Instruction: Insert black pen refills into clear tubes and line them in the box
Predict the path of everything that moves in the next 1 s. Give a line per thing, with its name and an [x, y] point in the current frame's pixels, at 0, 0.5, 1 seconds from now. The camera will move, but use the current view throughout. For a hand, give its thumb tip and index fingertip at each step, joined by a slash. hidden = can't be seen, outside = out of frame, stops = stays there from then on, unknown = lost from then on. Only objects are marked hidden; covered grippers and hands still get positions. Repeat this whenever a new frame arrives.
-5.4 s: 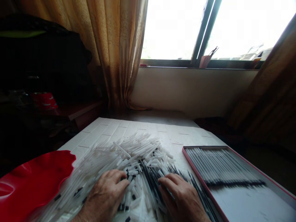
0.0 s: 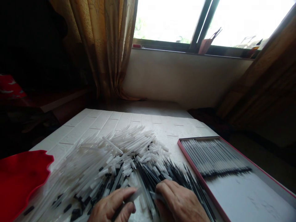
black pen refill: [158, 197] [158, 190] hidden
right hand: [158, 193]/[157, 197] [160, 193]/[154, 192] [155, 196]/[147, 196]

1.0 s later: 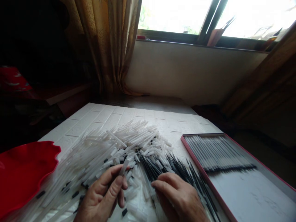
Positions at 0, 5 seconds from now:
clear pen tube: [122, 173] [139, 193]

